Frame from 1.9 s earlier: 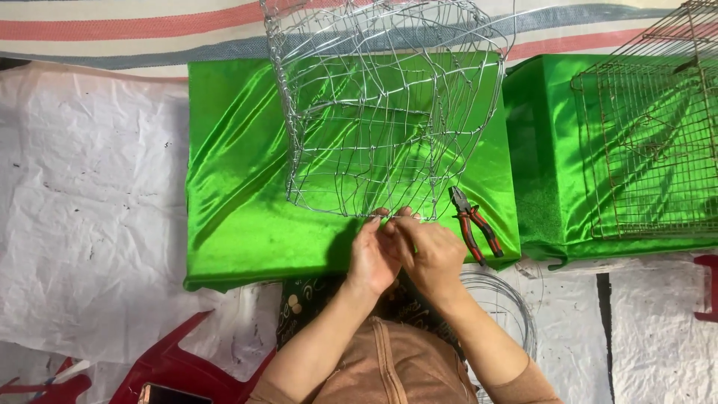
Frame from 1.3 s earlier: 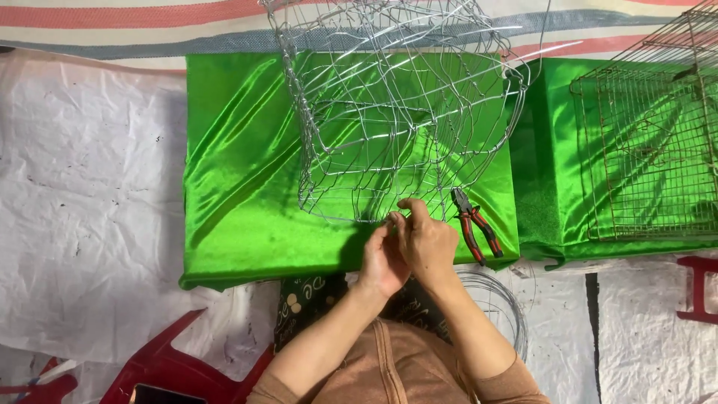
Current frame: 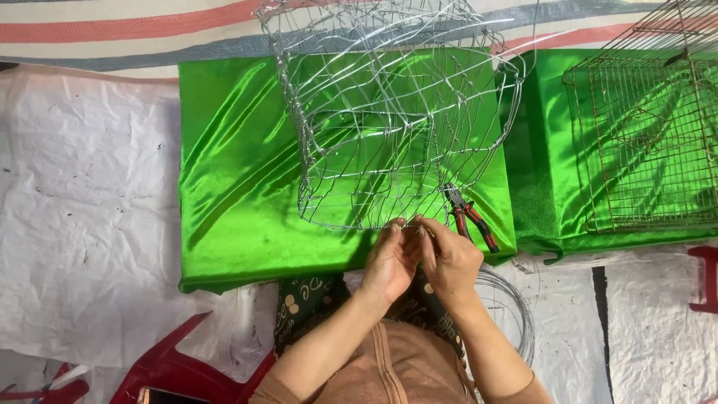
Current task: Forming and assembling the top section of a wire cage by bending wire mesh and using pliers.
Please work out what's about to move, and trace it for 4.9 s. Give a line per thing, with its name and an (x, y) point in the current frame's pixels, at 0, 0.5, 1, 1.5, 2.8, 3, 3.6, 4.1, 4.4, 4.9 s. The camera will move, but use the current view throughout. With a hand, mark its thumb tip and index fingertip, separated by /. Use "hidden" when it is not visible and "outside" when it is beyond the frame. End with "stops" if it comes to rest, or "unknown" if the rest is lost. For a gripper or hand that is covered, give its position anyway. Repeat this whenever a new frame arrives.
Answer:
left hand: (394, 226)/(400, 221) (393, 226)/(391, 222) (392, 256)/(386, 232) (350, 225)/(343, 213) (348, 221)/(351, 202) (349, 221)/(351, 203) (350, 219)/(349, 197) (352, 223)/(355, 208) (355, 220)/(358, 211) (360, 221)/(360, 214)
right hand: (423, 229)/(421, 222) (419, 225)/(421, 223) (414, 232)/(414, 226) (392, 265)/(390, 258) (366, 235)/(364, 219) (355, 227)/(354, 218) (370, 216)/(373, 225) stops

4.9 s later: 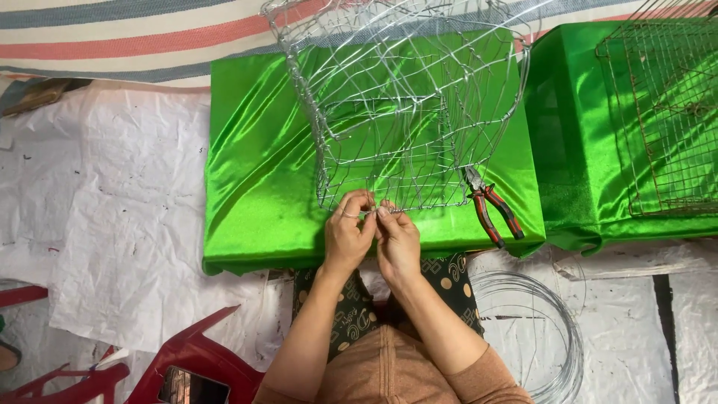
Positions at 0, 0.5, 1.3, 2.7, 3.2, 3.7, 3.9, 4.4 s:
silver wire mesh cage: (404, 99) (403, 98) (398, 97) (403, 99) (398, 101) (399, 109) (405, 115) (392, 117)
left hand: (373, 213)/(372, 206) (360, 215)/(370, 188) (374, 218)/(376, 195) (381, 220)/(384, 208) (383, 220)/(385, 211) (373, 224)/(376, 219) (373, 229)/(374, 218) (367, 249)/(366, 218)
right hand: (383, 210)/(387, 218) (392, 207)/(395, 215) (391, 212)/(394, 218) (391, 217)/(387, 211) (392, 215)/(387, 210) (386, 236)/(385, 222) (388, 251)/(390, 234) (406, 252)/(405, 234)

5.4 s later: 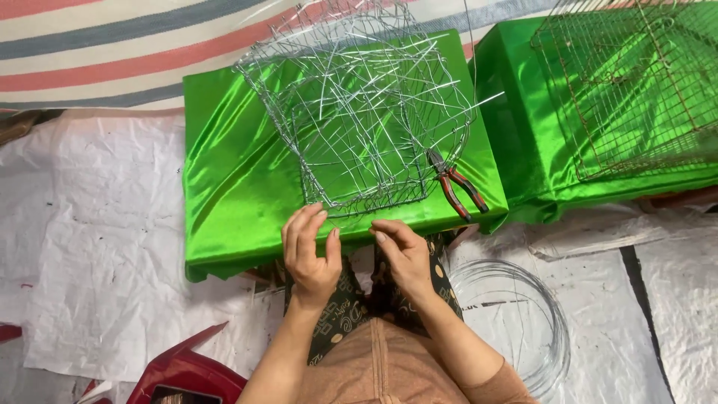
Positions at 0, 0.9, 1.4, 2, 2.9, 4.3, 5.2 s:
silver wire mesh cage: (359, 110) (367, 95) (363, 93) (342, 92) (350, 92) (356, 84) (369, 122)
left hand: (336, 225)/(327, 213) (373, 200)/(354, 190) (369, 216)/(366, 197) (372, 211)/(367, 203) (345, 218)/(374, 185) (356, 196)/(367, 179) (332, 286)/(332, 282)
right hand: (377, 234)/(371, 221) (381, 187)/(377, 186) (373, 197)/(378, 200) (367, 196)/(375, 200) (361, 226)/(377, 195) (379, 225)/(376, 215) (365, 249)/(365, 234)

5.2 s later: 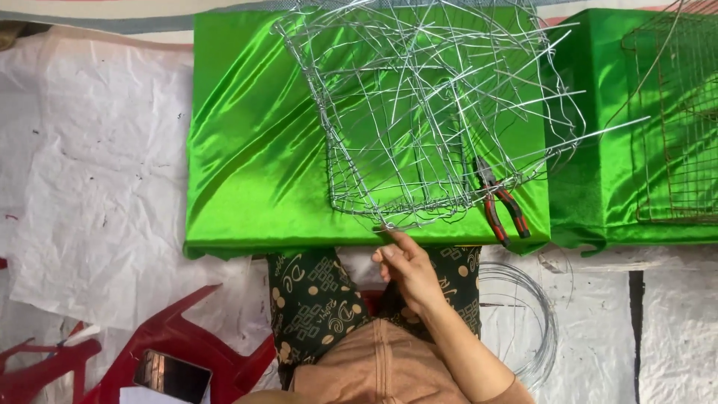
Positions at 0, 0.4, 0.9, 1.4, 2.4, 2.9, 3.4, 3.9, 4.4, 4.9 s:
silver wire mesh cage: (426, 110) (433, 108) (436, 94) (435, 87) (435, 94) (441, 85) (436, 87) (431, 85) stops
left hand: (353, 301)/(354, 297) (341, 236)/(342, 223) (381, 231)/(369, 204) (407, 226)/(400, 216) (401, 230)/(424, 215) (419, 224)/(446, 195) (406, 235)/(426, 205) (408, 225)/(429, 204) (399, 227)/(422, 208) (425, 231)/(415, 209)
right hand: (386, 249)/(385, 228) (415, 229)/(405, 218) (419, 237)/(424, 222) (458, 225)/(469, 199) (443, 240)/(458, 224) (435, 242)/(448, 220) (422, 248)/(430, 225) (485, 231)/(482, 221) (443, 216)/(465, 192) (456, 206)/(463, 189)

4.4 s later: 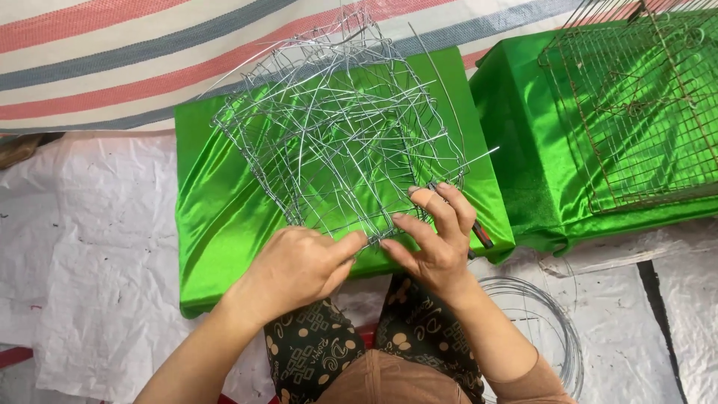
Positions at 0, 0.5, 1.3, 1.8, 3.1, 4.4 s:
silver wire mesh cage: (342, 135) (342, 132) (328, 127) (331, 127) (334, 142) (334, 137)
left hand: (346, 255)/(365, 235) (365, 255)/(356, 237) (325, 202)/(313, 193) (340, 229)/(329, 215) (314, 244)/(289, 229) (266, 232)/(257, 210)
right hand: (378, 239)/(391, 215) (385, 228)/(389, 212) (373, 225)/(382, 211) (354, 226)/(367, 226) (404, 219)/(409, 198) (454, 209)/(448, 198)

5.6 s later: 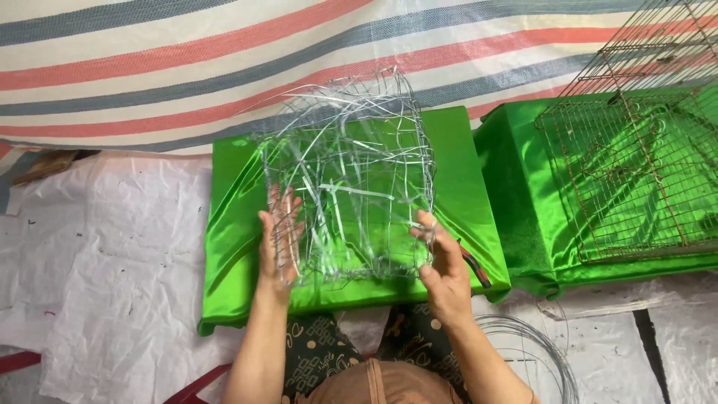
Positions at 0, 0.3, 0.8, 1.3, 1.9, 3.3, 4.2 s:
silver wire mesh cage: (348, 182) (342, 191) (376, 196) (366, 191) (367, 178) (377, 196) (336, 216)
left hand: (258, 211)/(275, 186) (245, 246)/(251, 194) (243, 230)/(236, 184) (305, 235)/(286, 194) (258, 222)/(288, 209) (280, 285)/(265, 261) (234, 251)/(236, 218)
right hand: (419, 267)/(427, 234) (436, 266)/(447, 261) (505, 213)/(478, 209) (478, 207)/(452, 205) (317, 262)/(318, 249) (422, 90)/(420, 92) (503, 219)/(502, 172)

